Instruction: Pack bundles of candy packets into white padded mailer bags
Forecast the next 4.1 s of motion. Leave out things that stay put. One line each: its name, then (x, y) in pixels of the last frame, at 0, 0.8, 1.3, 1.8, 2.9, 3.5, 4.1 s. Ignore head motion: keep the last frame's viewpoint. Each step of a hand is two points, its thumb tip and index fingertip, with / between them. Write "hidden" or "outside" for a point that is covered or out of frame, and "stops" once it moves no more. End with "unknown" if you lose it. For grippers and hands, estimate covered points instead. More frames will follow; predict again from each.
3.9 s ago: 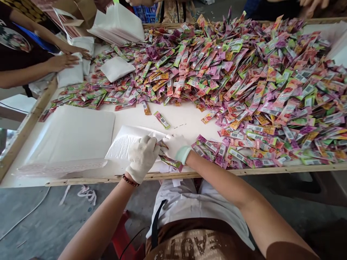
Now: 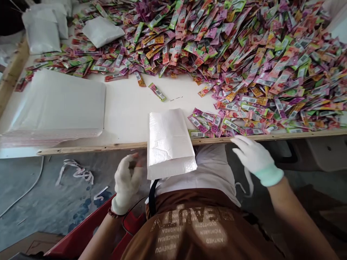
white padded mailer bag: (170, 142) (167, 131) (160, 143) (104, 16) stops
left hand: (144, 162)/(141, 156) (154, 146)/(148, 150) (145, 142)/(156, 142) (164, 98)/(158, 94) (164, 113)/(158, 103) (184, 125)/(182, 110) (162, 117)/(169, 110)
right hand: (230, 147)/(225, 142) (186, 137)/(187, 139) (180, 136)/(176, 116) (208, 125)/(202, 118) (223, 66)/(227, 43) (204, 128)/(206, 111) (200, 96)/(194, 88)

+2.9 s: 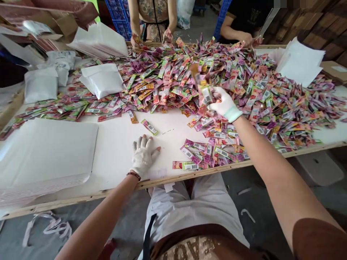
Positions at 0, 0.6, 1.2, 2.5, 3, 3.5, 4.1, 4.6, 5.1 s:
bundle of candy packets: hidden hidden hidden hidden hidden (161, 132) (163, 147) (164, 147) (173, 123)
left hand: (159, 149)/(152, 139) (179, 160)/(176, 144) (156, 154)/(163, 146) (154, 127)/(152, 128) (153, 132)/(151, 128) (158, 138)/(155, 136) (156, 155)/(156, 150) (152, 150)/(151, 142) (151, 148)/(151, 143)
right hand: (206, 106)/(206, 90) (198, 159)/(198, 142) (191, 129)/(184, 123) (180, 132)/(173, 128) (179, 133)/(172, 129) (168, 133)/(166, 130) (169, 150)/(171, 146) (170, 150)/(170, 146) (173, 131)/(171, 127)

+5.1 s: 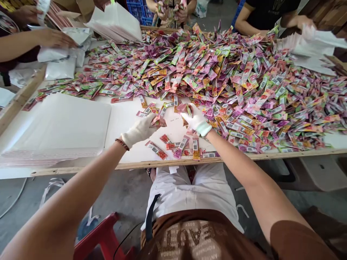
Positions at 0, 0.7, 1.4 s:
bundle of candy packets: (183, 109) (188, 136) (182, 149)
left hand: (159, 130)/(159, 126) (172, 142)/(173, 137) (168, 146)/(174, 142)
right hand: (182, 117)/(180, 113) (198, 138)/(193, 134) (195, 153)/(193, 148)

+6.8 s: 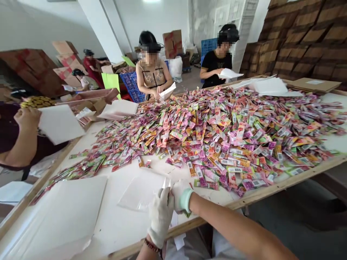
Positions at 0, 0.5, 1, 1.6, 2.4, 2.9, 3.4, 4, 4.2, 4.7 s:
white padded mailer bag: (144, 191) (146, 187) (145, 183) (160, 176) (181, 219) (171, 216) (172, 237) (172, 222) (174, 223) (167, 232)
bundle of candy packets: (183, 209) (182, 210) (177, 174) (156, 162) (192, 245) hidden hidden hidden hidden hidden
thin adhesive backing strip: hidden hidden hidden hidden outside outside outside (194, 249) outside hidden
left hand: (169, 194)/(172, 192) (173, 195)/(176, 194) (160, 182)/(160, 192) (141, 169)/(138, 180) (177, 259)/(173, 256) outside outside outside outside outside
right hand: (165, 202)/(165, 196) (172, 202)/(174, 196) (183, 172)/(181, 178) (166, 151)/(175, 156) (212, 257)/outside unknown

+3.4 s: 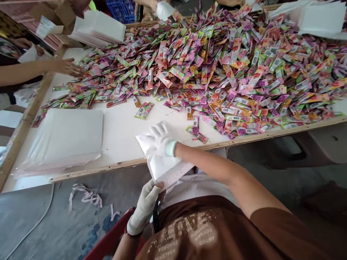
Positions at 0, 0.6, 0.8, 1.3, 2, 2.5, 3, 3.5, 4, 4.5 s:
white padded mailer bag: (164, 159) (164, 149) (166, 150) (160, 156) (157, 145) (139, 151) (100, 50) stops
thin adhesive backing strip: (179, 178) (182, 164) (170, 180) hidden hidden hidden hidden hidden hidden hidden
left hand: (164, 183)/(164, 189) (150, 176)/(153, 179) (159, 173)/(160, 181) (136, 180)/(139, 181) (144, 160)/(139, 167) unknown
right hand: (146, 149)/(146, 136) (166, 188)/(169, 190) (175, 175)/(175, 174) (210, 163)/(213, 166) (173, 145)/(176, 148) (161, 140)/(158, 137) (178, 124)/(174, 122) (176, 67)/(167, 59) (176, 38)/(174, 30) unknown

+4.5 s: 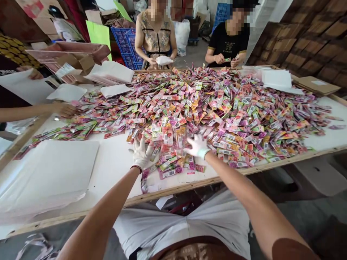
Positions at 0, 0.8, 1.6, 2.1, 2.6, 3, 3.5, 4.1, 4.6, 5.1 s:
bundle of candy packets: hidden (140, 174) (146, 163) (136, 148) (155, 168) (163, 175) (147, 165) (137, 172) (150, 174) (145, 174)
small bunch of candy packets: hidden hidden (167, 167) (157, 146) (173, 161) (157, 160) (156, 148) (160, 155) (168, 163) (175, 171)
left hand: (156, 147)/(151, 138) (139, 173)/(138, 177) (147, 168)/(145, 160) (136, 152)/(139, 149) (159, 171)/(156, 163) (164, 181)/(169, 174) (147, 170)/(150, 164) (135, 176)/(136, 171) (147, 180)/(149, 178) (145, 181)/(139, 182)

